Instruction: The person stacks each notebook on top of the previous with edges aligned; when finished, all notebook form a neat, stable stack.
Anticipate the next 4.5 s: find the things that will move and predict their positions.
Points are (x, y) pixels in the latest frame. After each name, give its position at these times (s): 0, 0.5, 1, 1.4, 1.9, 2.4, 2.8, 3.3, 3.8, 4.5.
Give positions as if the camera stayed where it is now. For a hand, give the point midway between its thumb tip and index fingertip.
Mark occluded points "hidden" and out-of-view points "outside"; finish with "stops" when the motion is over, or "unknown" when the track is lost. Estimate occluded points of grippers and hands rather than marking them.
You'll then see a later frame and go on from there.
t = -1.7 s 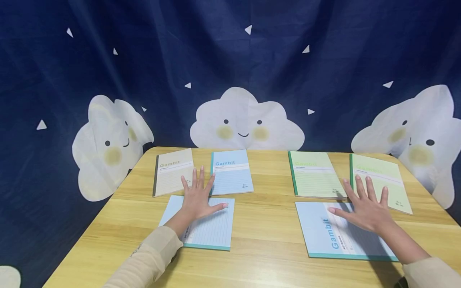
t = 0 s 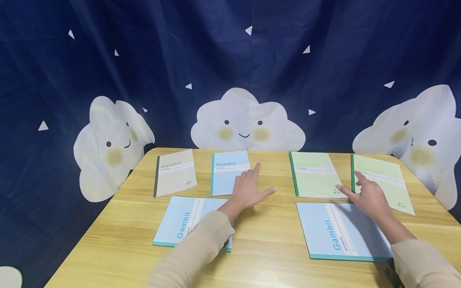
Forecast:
green notebook: (316, 174) (316, 174) (316, 174) (317, 174) (316, 174) (316, 174) (315, 173) (311, 172) (297, 168) (270, 170)
left hand: (267, 175) (289, 178) (302, 187) (305, 189) (302, 187) (300, 184) (300, 180) (293, 177) (276, 178) (249, 184)
right hand: (347, 180) (345, 187) (341, 190) (335, 192) (334, 193) (335, 193) (337, 187) (331, 183) (317, 180) (288, 181)

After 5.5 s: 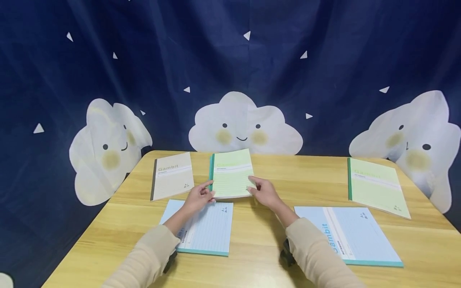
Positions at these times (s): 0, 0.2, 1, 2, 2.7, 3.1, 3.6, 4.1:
left hand: (212, 188) (208, 186) (211, 187) (218, 184) (268, 211) (292, 243) (314, 273) (312, 270)
right hand: (247, 183) (242, 181) (242, 183) (254, 181) (295, 191) (317, 205) (334, 211) (337, 214)

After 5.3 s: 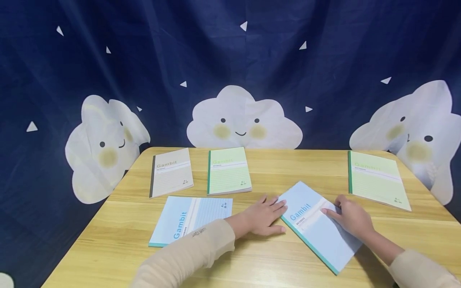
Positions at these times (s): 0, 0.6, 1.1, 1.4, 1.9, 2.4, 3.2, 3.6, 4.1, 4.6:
light blue notebook: (321, 224) (308, 216) (304, 215) (302, 213) (294, 199) (279, 186) (245, 168) (235, 167) (230, 169) (230, 168)
left hand: (286, 220) (283, 203) (282, 198) (278, 199) (271, 199) (257, 196) (225, 174) (217, 171) stops
right hand: (330, 210) (328, 211) (323, 215) (323, 212) (315, 198) (298, 186) (267, 182) (253, 176) (248, 175) (246, 177)

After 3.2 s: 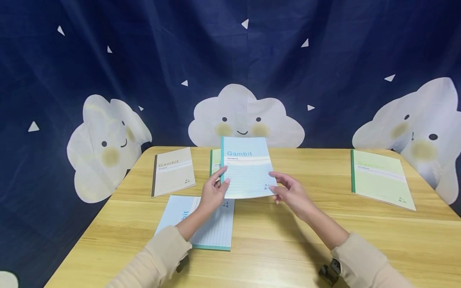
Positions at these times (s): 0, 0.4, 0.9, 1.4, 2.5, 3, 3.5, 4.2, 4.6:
light blue notebook: (247, 167) (236, 166) (231, 168) stops
left hand: (227, 173) (218, 171) (215, 173) (215, 172) (214, 175) (213, 180) (209, 206) (208, 214) (208, 215)
right hand: (269, 182) (254, 176) (249, 175) (247, 177) (247, 183) (239, 182) (229, 198) (222, 203) (224, 207)

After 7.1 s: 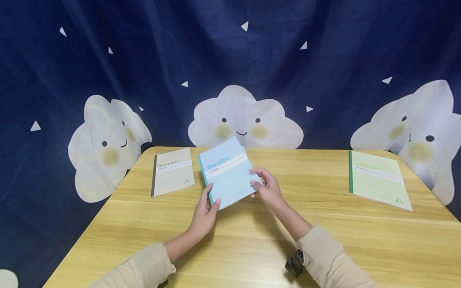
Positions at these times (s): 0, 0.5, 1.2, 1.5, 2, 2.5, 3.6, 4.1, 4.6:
left hand: (213, 191) (213, 179) (212, 177) (210, 177) (213, 179) (212, 183) (173, 190) (174, 194) (175, 203)
right hand: (249, 178) (248, 175) (244, 176) (244, 177) (244, 180) (243, 181) (235, 192) (218, 205) (206, 208)

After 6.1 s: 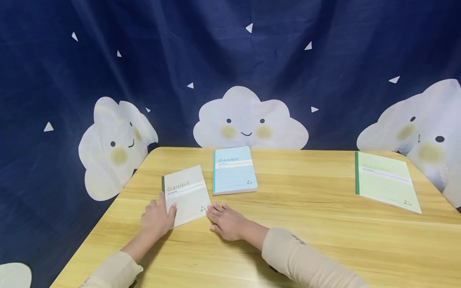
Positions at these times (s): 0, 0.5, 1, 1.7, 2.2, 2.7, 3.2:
beige notebook: (186, 196) (188, 199) (187, 197) (187, 197) (188, 194) (188, 189) (200, 174)
left hand: (165, 200) (163, 202) (167, 205) (162, 208) (163, 204) (164, 197) (177, 184)
right hand: (206, 221) (209, 216) (204, 206) (201, 211) (204, 203) (208, 197) (221, 184)

